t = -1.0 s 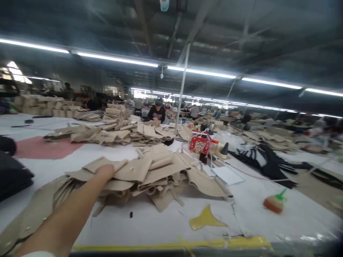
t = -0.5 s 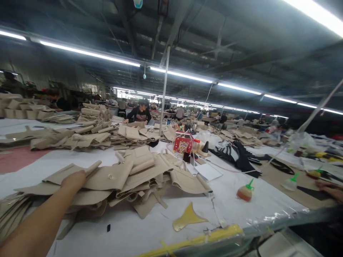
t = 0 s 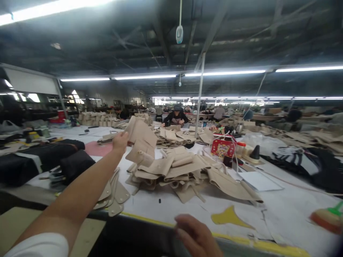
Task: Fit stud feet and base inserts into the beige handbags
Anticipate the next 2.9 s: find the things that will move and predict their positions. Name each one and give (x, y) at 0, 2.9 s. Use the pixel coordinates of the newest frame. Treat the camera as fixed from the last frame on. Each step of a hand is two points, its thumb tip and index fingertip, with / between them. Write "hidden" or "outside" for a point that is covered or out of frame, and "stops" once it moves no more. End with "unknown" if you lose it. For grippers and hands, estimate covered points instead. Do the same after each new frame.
beige handbag shell: (141, 136) outside
left hand: (129, 134)/(131, 134) outside

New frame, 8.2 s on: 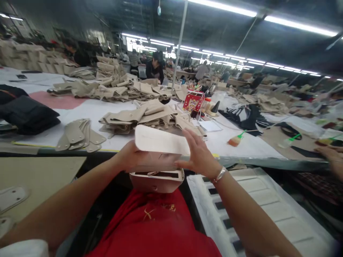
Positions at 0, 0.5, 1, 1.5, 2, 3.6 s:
beige handbag shell: (157, 181) (157, 181) (154, 179) (152, 180) (156, 173) hidden
cream base insert with fabric lining: (161, 146) (160, 153) (151, 163) (149, 172) (158, 170) hidden
left hand: (152, 148)/(158, 142) (141, 162)/(144, 160) (129, 157)/(131, 152) (135, 170)/(133, 160) (159, 186)/(157, 176) unknown
right hand: (175, 160)/(182, 133) (173, 162)/(173, 146) (167, 175)/(160, 156) (162, 181)/(155, 168) (175, 161)/(173, 159) unknown

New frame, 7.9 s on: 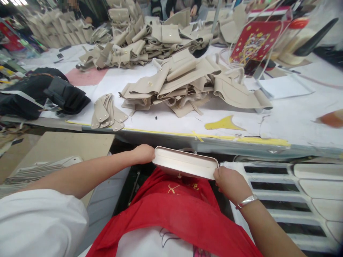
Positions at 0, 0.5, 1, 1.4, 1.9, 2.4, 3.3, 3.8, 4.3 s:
beige handbag shell: (185, 165) (185, 168) (184, 165) (186, 168) (176, 165) stops
cream base insert with fabric lining: (185, 163) (185, 164) (184, 163) (187, 166) (175, 162) stops
left hand: (154, 155)/(152, 159) (156, 153)/(153, 159) (156, 154)/(149, 157) (174, 163)/(169, 161) (193, 186)/(203, 179) (193, 188)/(202, 179) (191, 192)/(201, 180) (193, 193)/(202, 178) (156, 153)/(156, 146)
right hand: (222, 180)/(220, 179) (222, 180)/(220, 181) (217, 174)/(217, 180) (219, 171)/(219, 178) (215, 171)/(214, 180) (211, 171)/(214, 180) (211, 169)/(214, 178) (209, 169)/(214, 174) (207, 167)/(215, 174)

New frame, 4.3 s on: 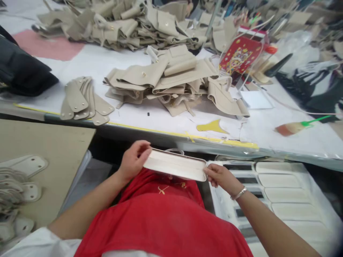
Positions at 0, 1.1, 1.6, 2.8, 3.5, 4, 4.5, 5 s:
beige handbag shell: (175, 167) (180, 171) (180, 170) (174, 167) (178, 169) (176, 169) (177, 166) (177, 166)
cream base insert with fabric lining: (175, 165) (181, 170) (180, 170) (174, 165) (178, 167) (176, 166) (177, 164) (178, 164)
left hand: (155, 156)/(154, 147) (187, 163)/(190, 164) (184, 162)/(186, 164) (160, 162)/(163, 157) (186, 183)/(186, 182) (186, 184)/(182, 185) (186, 178)/(186, 178) (189, 176)/(186, 176)
right hand: (204, 170)/(210, 176) (204, 166)/(201, 166) (195, 165)/(200, 162) (191, 161)/(197, 162) (203, 188)/(201, 187) (200, 187)/(201, 190) (200, 182)/(200, 185) (202, 179)/(211, 176)

